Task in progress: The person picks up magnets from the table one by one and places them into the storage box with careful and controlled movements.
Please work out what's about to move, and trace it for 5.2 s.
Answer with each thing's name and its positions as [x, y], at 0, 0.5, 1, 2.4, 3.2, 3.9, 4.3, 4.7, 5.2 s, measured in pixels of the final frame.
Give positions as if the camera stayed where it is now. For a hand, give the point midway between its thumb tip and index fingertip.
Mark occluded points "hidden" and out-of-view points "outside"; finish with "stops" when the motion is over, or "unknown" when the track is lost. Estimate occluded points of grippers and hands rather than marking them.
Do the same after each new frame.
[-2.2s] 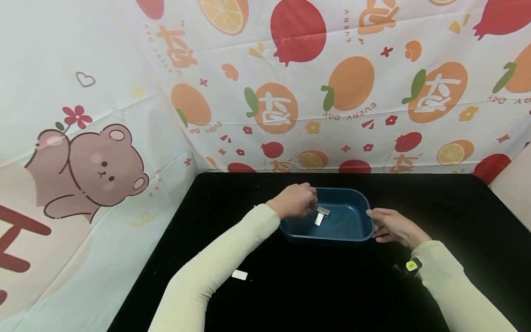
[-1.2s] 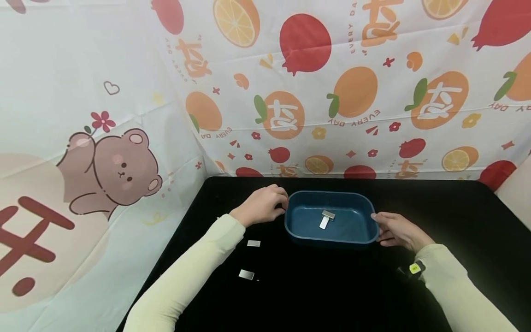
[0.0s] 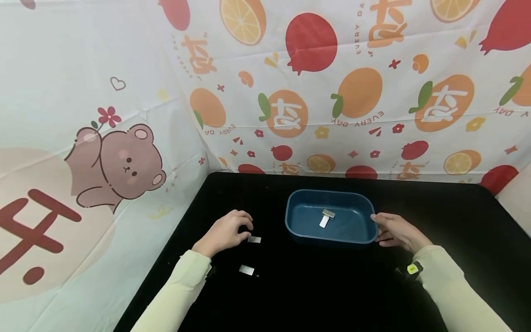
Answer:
left hand: [237, 233] [233, 240] [233, 241] [236, 240] stops

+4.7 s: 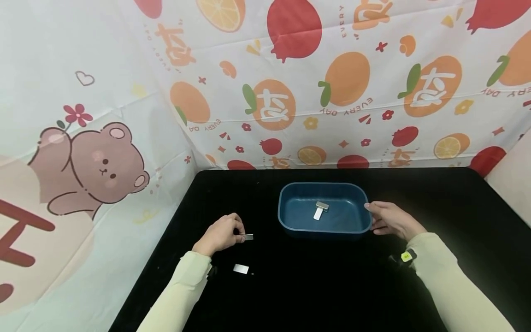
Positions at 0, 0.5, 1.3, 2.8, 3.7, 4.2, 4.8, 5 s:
small rectangular silver magnet: [248, 237] [248, 238] [247, 237] [250, 206] [258, 198] [265, 192] [272, 190] [277, 188]
left hand: [229, 242] [228, 243] [229, 243] [232, 210] [240, 203] [247, 196] [253, 192] [258, 192]

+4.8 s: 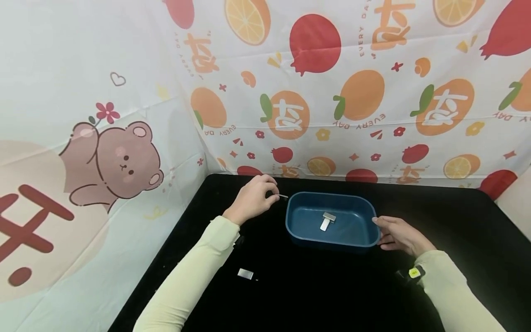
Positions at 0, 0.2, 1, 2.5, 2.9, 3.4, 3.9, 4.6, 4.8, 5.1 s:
small rectangular silver magnet: [283, 196] [288, 195] [297, 199] [316, 207] [317, 211] [312, 213] [314, 213] [324, 223] stops
left hand: [265, 197] [270, 197] [280, 199] [302, 204] [303, 209] [299, 211] [300, 212] [302, 217] [300, 216] [298, 213]

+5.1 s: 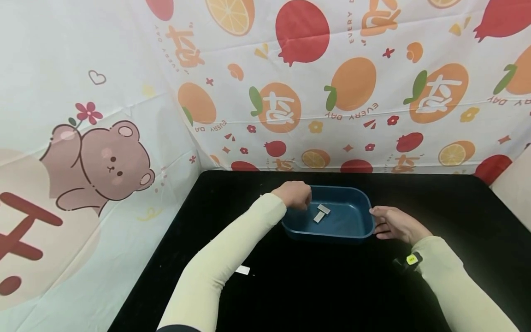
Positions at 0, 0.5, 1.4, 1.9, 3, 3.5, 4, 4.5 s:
left hand: [292, 208] [284, 198] [261, 206] [251, 214] [232, 244] [225, 261] [227, 270] [224, 274]

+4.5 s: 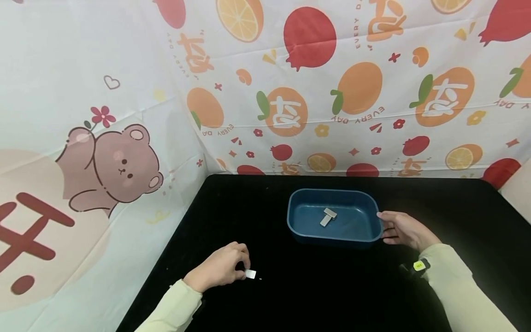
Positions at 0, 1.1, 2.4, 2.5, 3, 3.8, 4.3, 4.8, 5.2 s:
small rectangular silver magnet: [250, 274] [248, 268] [269, 240] [271, 237] [290, 226] [292, 201] [303, 207] [310, 211] [312, 209]
left hand: [232, 276] [231, 275] [251, 241] [254, 239] [273, 228] [277, 201] [289, 205] [298, 208] [300, 205]

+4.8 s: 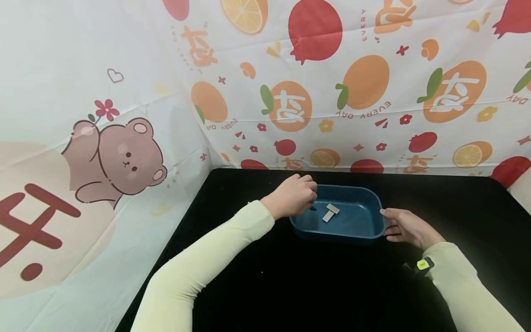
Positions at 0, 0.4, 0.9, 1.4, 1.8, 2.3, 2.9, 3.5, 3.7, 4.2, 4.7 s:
small rectangular silver magnet: [313, 207] [315, 206] [325, 209] [329, 212] stops
left hand: [300, 204] [302, 201] [313, 206] [318, 207] [317, 209] [316, 211] [305, 201] [281, 210] [273, 217] [270, 229] [270, 227]

